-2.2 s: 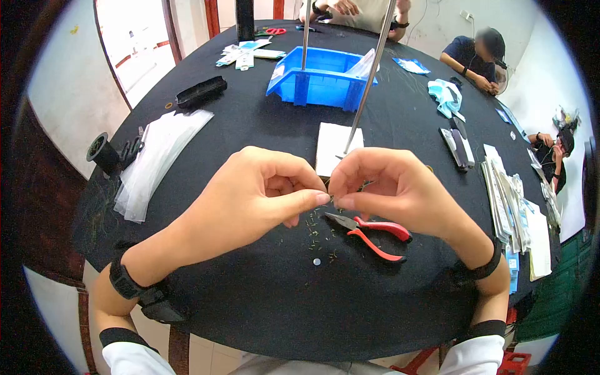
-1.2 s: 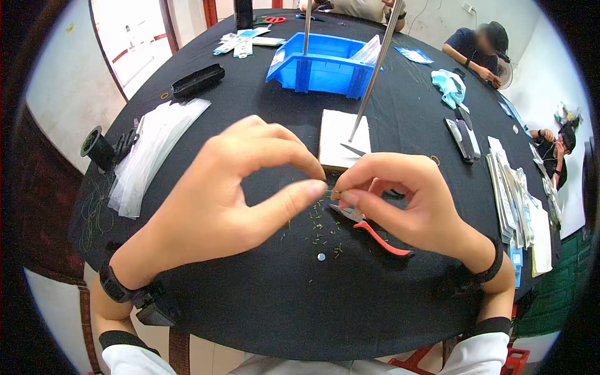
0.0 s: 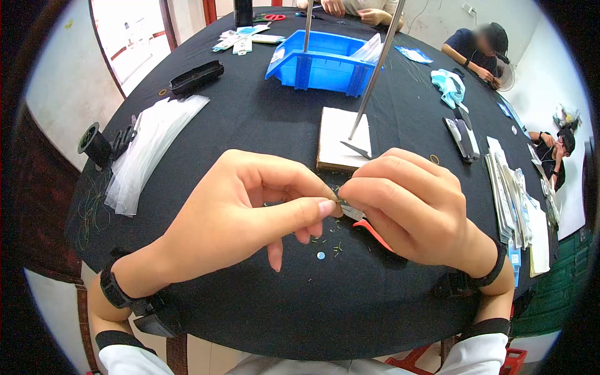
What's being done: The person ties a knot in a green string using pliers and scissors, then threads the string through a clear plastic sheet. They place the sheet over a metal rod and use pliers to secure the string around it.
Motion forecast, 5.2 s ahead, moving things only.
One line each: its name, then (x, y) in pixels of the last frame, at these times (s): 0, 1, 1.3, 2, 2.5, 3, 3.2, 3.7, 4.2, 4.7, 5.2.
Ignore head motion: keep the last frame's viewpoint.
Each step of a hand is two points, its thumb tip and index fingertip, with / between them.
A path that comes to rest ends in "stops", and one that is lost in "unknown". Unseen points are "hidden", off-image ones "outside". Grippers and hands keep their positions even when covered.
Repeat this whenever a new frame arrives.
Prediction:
red and black needle-nose pliers: (362, 220) (364, 194) (365, 192) (369, 199) (375, 196) (369, 207) (368, 210) (376, 215) (384, 222) (387, 220) (394, 220)
green string with small hook: (337, 200) (318, 165) (315, 161) (319, 169) (325, 166) (323, 173) (320, 176) (317, 181) (321, 186) (322, 185) (328, 180)
left hand: (330, 207)/(332, 211) (307, 166)/(314, 172) (304, 163)/(311, 173) (317, 180)/(318, 182) (316, 178)/(328, 160) (317, 186)/(327, 171) (322, 199)/(332, 180) (321, 204)/(335, 178) (315, 209)/(336, 180) (327, 209)/(334, 177) (324, 208)/(330, 180)
right hand: (362, 204)/(357, 189) (373, 215)/(379, 224) (377, 227)/(356, 224) (381, 233)/(365, 231) (388, 229)/(371, 233) (382, 240)/(366, 241) (378, 244)/(371, 247) (390, 250)/(371, 248) (384, 257)/(383, 243) (385, 255)/(377, 244) (394, 253)/(389, 247)

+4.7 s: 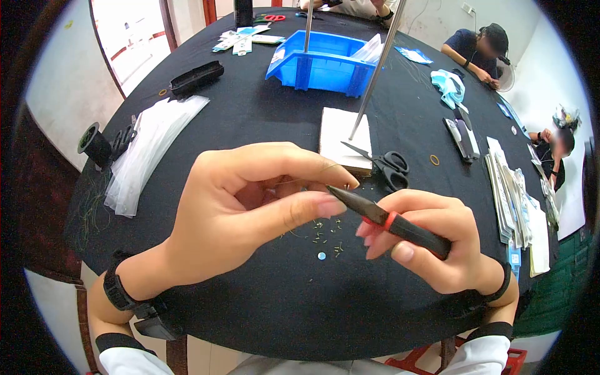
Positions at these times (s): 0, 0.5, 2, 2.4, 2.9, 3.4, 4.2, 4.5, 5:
red and black needle-nose pliers: (388, 220) (395, 220) (395, 197) (388, 199) (393, 199) (430, 164) (377, 203) (368, 206) (352, 218)
green string with small hook: (323, 185) (330, 180) (328, 176) (326, 178) (332, 178) (339, 207) (358, 241) (359, 244) (364, 247)
left hand: (329, 209)/(336, 177) (325, 208)/(332, 180) (312, 184)/(319, 184) (313, 186)/(320, 185) (316, 183)/(326, 186) (316, 204)/(324, 202) (338, 247)/(351, 237) (337, 249)/(350, 238) (337, 253)/(357, 239)
right hand: (386, 255)/(378, 244) (395, 254)/(390, 247) (386, 231)/(400, 206) (384, 229)/(396, 209) (377, 229)/(398, 214) (416, 186)/(424, 180) (368, 247)/(369, 233) (368, 252)/(370, 246) (375, 244)/(360, 257)

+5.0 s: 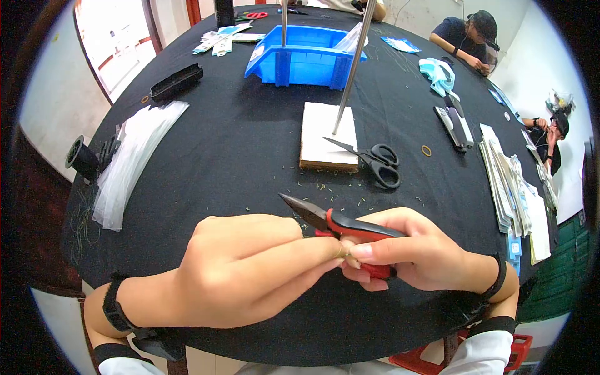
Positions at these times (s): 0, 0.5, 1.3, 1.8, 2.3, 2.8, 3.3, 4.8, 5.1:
red and black needle-nose pliers: (332, 221) (335, 213) (351, 234) (349, 226) (348, 227) (346, 231) (345, 224) (354, 205) (363, 196)
green string with small hook: (346, 253) (344, 257) (310, 211) (285, 176) (299, 195) (301, 199) (303, 200) (291, 186) (291, 184)
left hand: (317, 260)/(337, 245) (322, 260)/(332, 247) (316, 249)/(321, 244) (264, 190)/(275, 182) (287, 212)/(290, 200) (290, 215)/(292, 210) (294, 214)/(295, 209) (279, 191)/(288, 198) (276, 190)/(291, 198)
right hand: (358, 250)/(344, 263) (351, 255)/(348, 262) (355, 250)/(362, 232) (358, 271)/(327, 246) (349, 272)/(327, 249) (354, 269)/(331, 257) (347, 263)/(343, 261) (355, 243)/(348, 219) (355, 237)/(359, 206)

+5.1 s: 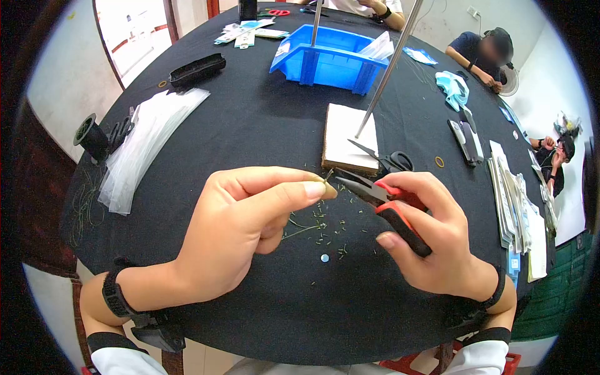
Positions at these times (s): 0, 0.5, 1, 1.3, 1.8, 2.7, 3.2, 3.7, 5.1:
red and black needle-nose pliers: (388, 200) (387, 205) (390, 209) (388, 208) (389, 212) (386, 219) (381, 216) (388, 200) (387, 212)
green string with small hook: (325, 181) (335, 193) (333, 188) (327, 182) (333, 184) (337, 187) (331, 187) (329, 190) (333, 198)
left hand: (312, 186)/(323, 196) (325, 198)/(334, 207) (324, 195)/(330, 206) (318, 188)/(325, 200) (323, 190)/(329, 202) (326, 194)/(333, 201) (318, 190)/(328, 199) (318, 193)/(328, 194) (320, 207)/(325, 198)
right hand: (377, 238)/(384, 209) (377, 238)/(393, 216) (379, 238)/(386, 217) (379, 239)/(380, 220) (399, 242)/(375, 244) (398, 244)/(378, 253) (376, 248)/(376, 234) (384, 236)/(394, 212) (379, 236)/(387, 228)

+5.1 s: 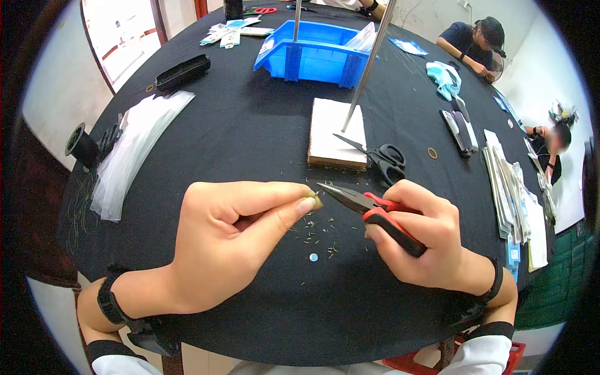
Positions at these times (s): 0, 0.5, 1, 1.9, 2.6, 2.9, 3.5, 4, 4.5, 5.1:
red and black needle-nose pliers: (375, 208) (376, 185) (384, 227) (374, 250) (378, 202) (378, 207) (384, 225) (376, 222) (372, 226) (366, 206)
green string with small hook: (315, 196) (330, 220) (347, 257) (348, 268) (312, 187) (317, 197) (327, 209) (322, 208) (321, 216) (332, 215)
left hand: (301, 206)/(307, 196) (312, 229)/(317, 227) (330, 269)/(335, 260) (335, 270)/(342, 259) (295, 192)/(307, 211) (302, 200)/(315, 224) (315, 214)/(323, 218) (311, 216)/(318, 217) (309, 221)/(317, 219) (310, 222)/(313, 215)
right hand: (368, 233)/(376, 225) (370, 220)/(372, 212) (362, 259)/(362, 240) (366, 265)/(380, 254) (367, 235)/(376, 208) (367, 239)/(377, 214) (366, 250)/(379, 236) (365, 245)/(370, 234) (362, 254)/(367, 242) (367, 234)/(380, 224)

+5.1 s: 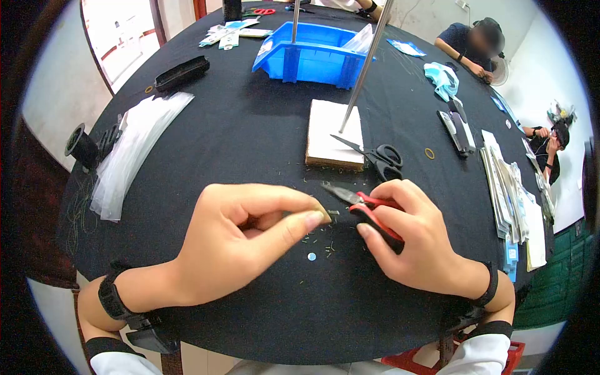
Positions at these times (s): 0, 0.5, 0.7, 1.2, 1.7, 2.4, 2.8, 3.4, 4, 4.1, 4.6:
green string with small hook: (329, 214) (347, 255) (351, 261) (349, 262) (346, 259) (347, 258) (346, 256) (347, 255) (346, 254) (346, 254) (324, 207)
left hand: (308, 221)/(311, 214) (328, 258)/(342, 250) (332, 264)/(342, 256) (332, 264)/(339, 259) (334, 260)/(335, 255) (338, 256)/(338, 255) (336, 258)/(336, 254) (335, 257)/(337, 254) (335, 257)/(338, 254) (334, 257)/(337, 254) (308, 214)/(305, 210)
right hand: (365, 233)/(377, 223) (352, 266)/(361, 253) (361, 266)/(366, 255) (354, 270)/(358, 258) (349, 276)/(349, 269) (359, 263)/(355, 256) (359, 259)/(355, 252) (358, 257)/(352, 251) (355, 256)/(352, 248) (360, 251)/(356, 243) (397, 176)/(398, 156)

